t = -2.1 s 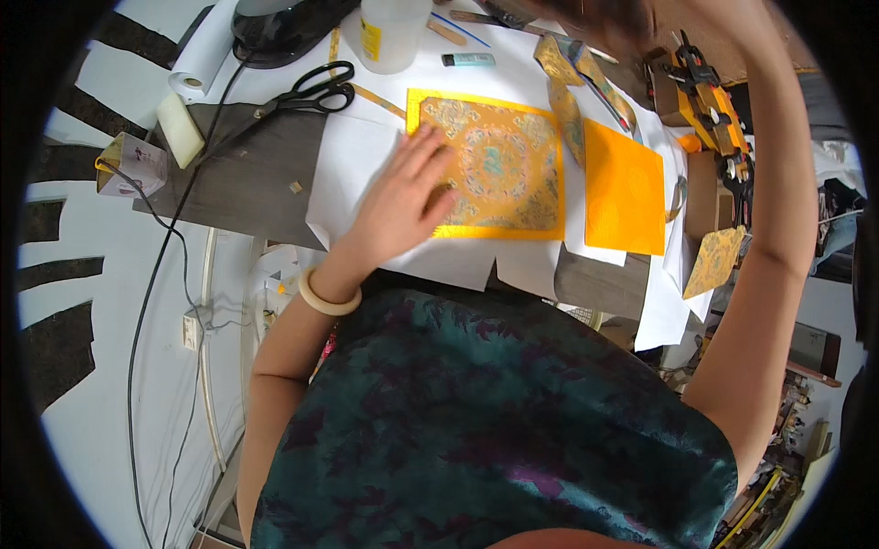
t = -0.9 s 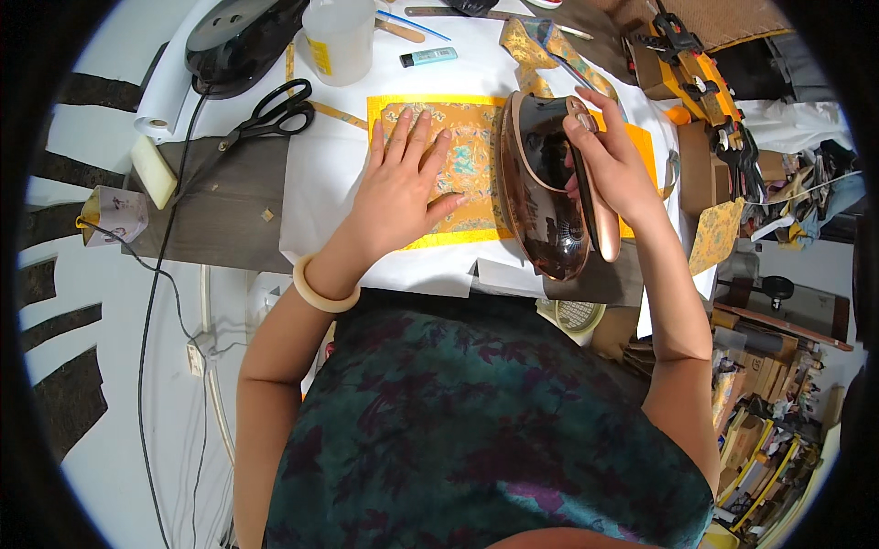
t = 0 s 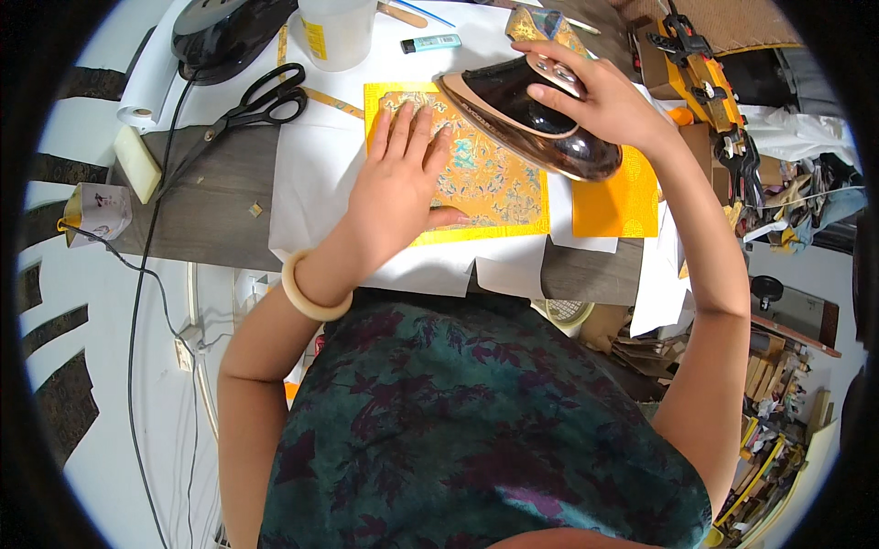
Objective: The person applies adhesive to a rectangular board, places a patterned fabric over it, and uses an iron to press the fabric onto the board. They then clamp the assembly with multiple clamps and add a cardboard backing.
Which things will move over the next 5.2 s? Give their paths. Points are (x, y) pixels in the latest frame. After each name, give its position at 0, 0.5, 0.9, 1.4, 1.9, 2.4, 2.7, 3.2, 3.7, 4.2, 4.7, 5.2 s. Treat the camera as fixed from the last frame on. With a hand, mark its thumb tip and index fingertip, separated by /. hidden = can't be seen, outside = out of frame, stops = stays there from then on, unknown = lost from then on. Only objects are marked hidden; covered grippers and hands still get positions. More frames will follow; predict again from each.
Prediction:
black and copper cordless iron: (533, 121) (505, 91) (505, 91) (504, 92) (488, 93) (466, 103) (465, 111) (451, 149) (431, 204) (435, 218) (449, 222) (461, 209)
right hand: (533, 91)/(523, 48) (499, 76)/(518, 42) (498, 77)/(536, 52) (498, 76)/(535, 52) (477, 77)/(513, 49) (445, 78)/(486, 48) (444, 84)/(478, 54) (431, 135)/(450, 84) (431, 209)/(448, 160) (438, 230)/(456, 183) (455, 235)/(476, 191) (449, 189)/(467, 129)

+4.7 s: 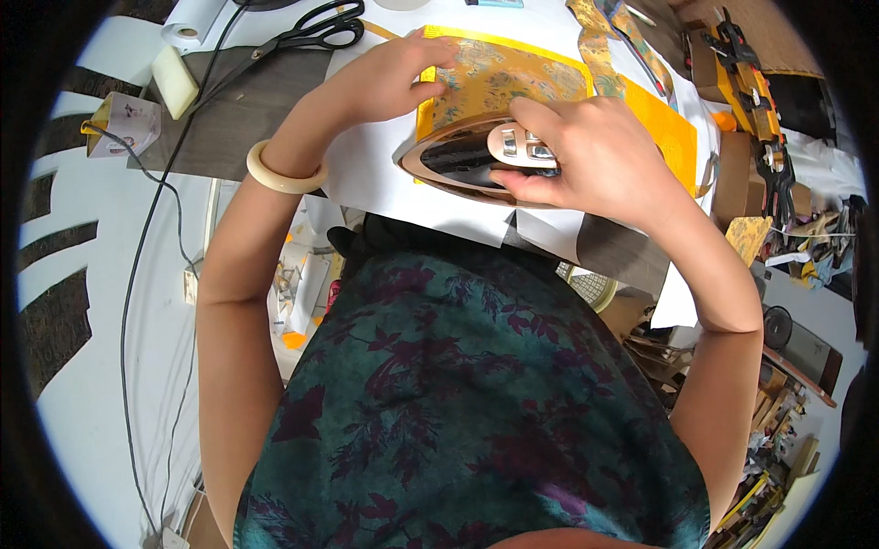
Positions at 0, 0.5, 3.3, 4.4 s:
black and copper cordless iron: (500, 159) (514, 148) (471, 106) (471, 106)
left hand: (434, 84)/(449, 64) (419, 51)/(441, 41) unknown
right hand: (506, 172)/(532, 132) (507, 122)/(529, 73) (753, 450)/(790, 412) (578, 101)/(574, 95)

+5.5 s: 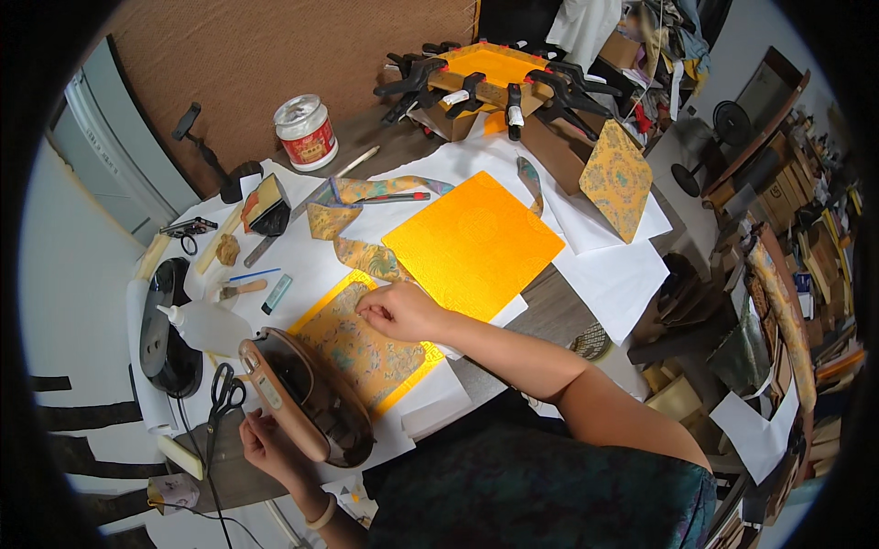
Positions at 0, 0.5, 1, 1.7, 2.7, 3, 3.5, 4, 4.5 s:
black and copper cordless iron: (308, 398) (308, 398) (308, 398) (308, 398) (336, 375) (347, 369) stops
left hand: (250, 418)/(270, 418) (243, 421)/(270, 421) (244, 421)/(268, 418) (251, 419)/(266, 411) (303, 397)/(290, 377) (320, 389)/(304, 365) (313, 388)/(298, 364) stops
right hand: (367, 317)/(365, 315) (368, 317)/(366, 315) (368, 318)/(366, 316) (367, 314)/(363, 309) (311, 371)/(299, 304) (322, 366)/(304, 302) (316, 372)/(301, 304) stops

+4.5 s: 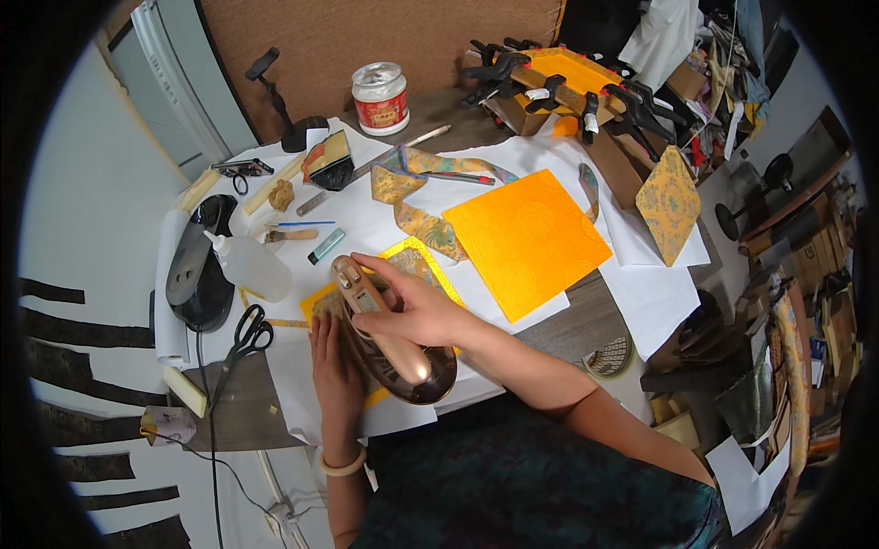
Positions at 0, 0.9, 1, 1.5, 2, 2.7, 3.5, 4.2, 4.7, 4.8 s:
black and copper cordless iron: (393, 331) (447, 304) (453, 302) (401, 256) (392, 244) (406, 275) (448, 304) stops
long patterned fabric strip: (413, 189) (413, 189) (413, 189) (413, 189) (413, 189) (413, 189) (413, 189) (412, 180) (431, 162) (421, 165)
left hand: (340, 350)/(334, 319) (360, 346)/(343, 322) (370, 349)/(350, 322) (408, 364)/(370, 322) (411, 365)/(369, 323) (378, 356)/(337, 319) (365, 356)/(342, 325) (365, 355)/(347, 332) stops
right hand: (357, 325)/(355, 258) (438, 289)/(428, 230) (445, 288)/(433, 232) (385, 253)/(381, 214) (379, 238)/(370, 209) (386, 279)/(399, 239) (415, 231)/(435, 225) (417, 210)/(426, 212) (439, 141)/(453, 137) (427, 165)/(445, 152)

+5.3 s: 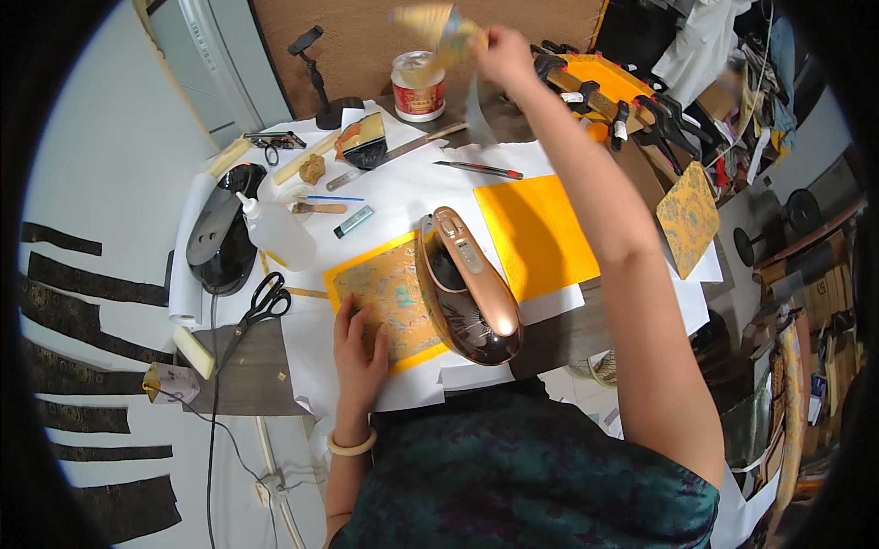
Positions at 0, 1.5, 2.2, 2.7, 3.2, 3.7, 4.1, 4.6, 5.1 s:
black and copper cordless iron: (468, 288) (468, 288) (468, 288) (472, 287) (433, 231) (414, 223) (438, 261) (460, 313) (431, 335)
long patterned fabric strip: (448, 48) (489, 120) stops
small blue patterned fabric scrap: hidden (587, 182) (485, 92) hidden hidden hidden hidden hidden hidden
left hand: (383, 330)/(372, 309) (381, 331)/(370, 311) (383, 331)/(373, 313) (400, 335)/(381, 301) (415, 339)/(383, 297) (421, 344)/(380, 297) (363, 322)/(346, 289) (343, 317)/(351, 291) (302, 317)/(339, 289)
right hand: (472, 41)/(482, 45) (603, 151)/(601, 139) (488, 53)/(487, 46) (449, 266)/(459, 203) (394, 230)/(421, 205) (378, 226)/(399, 195) (413, 269)/(428, 236) (451, 329)/(460, 289) (425, 356)/(439, 314)

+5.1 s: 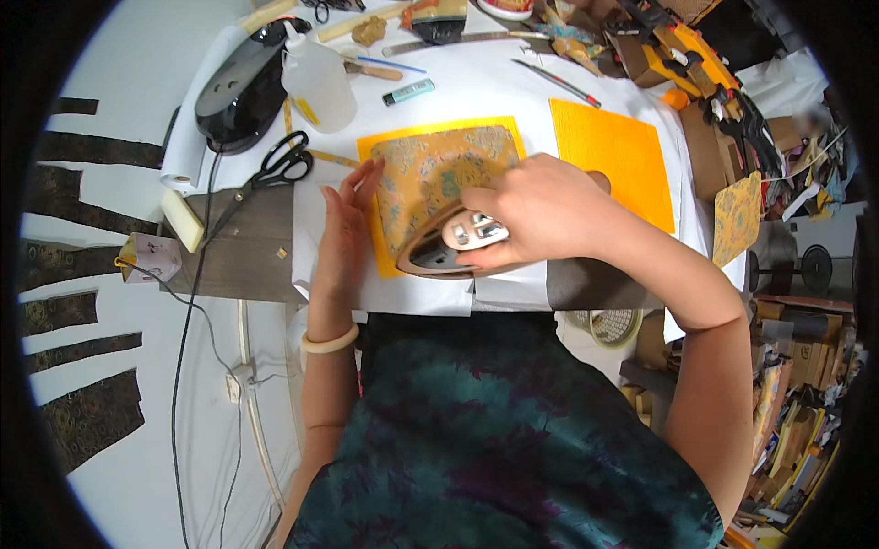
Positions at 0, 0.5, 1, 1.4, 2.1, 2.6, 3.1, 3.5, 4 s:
black and copper cordless iron: (475, 236) outside (213, 66) (240, 44) stops
yellow-bordered board with patterned fabric: (445, 194) (445, 194) (445, 194) (445, 194) (449, 186) (452, 197) (452, 190) (465, 193) (469, 193)
left hand: (326, 185)/(374, 163) (451, 235)/(433, 185) (468, 251)/(443, 188) (459, 244)/(432, 185) (372, 206)/(346, 178) (380, 203)/(382, 179) (375, 186)/(386, 170) (398, 190)/(402, 175) (393, 200)/(373, 171)
right hand: (474, 259)/(497, 214) outside (227, 34)/(211, 19) outside (519, 201)/(522, 183) (629, 200)/(669, 190) (668, 185)/(677, 184) (718, 107)/(694, 103) (709, 78)/(700, 78)

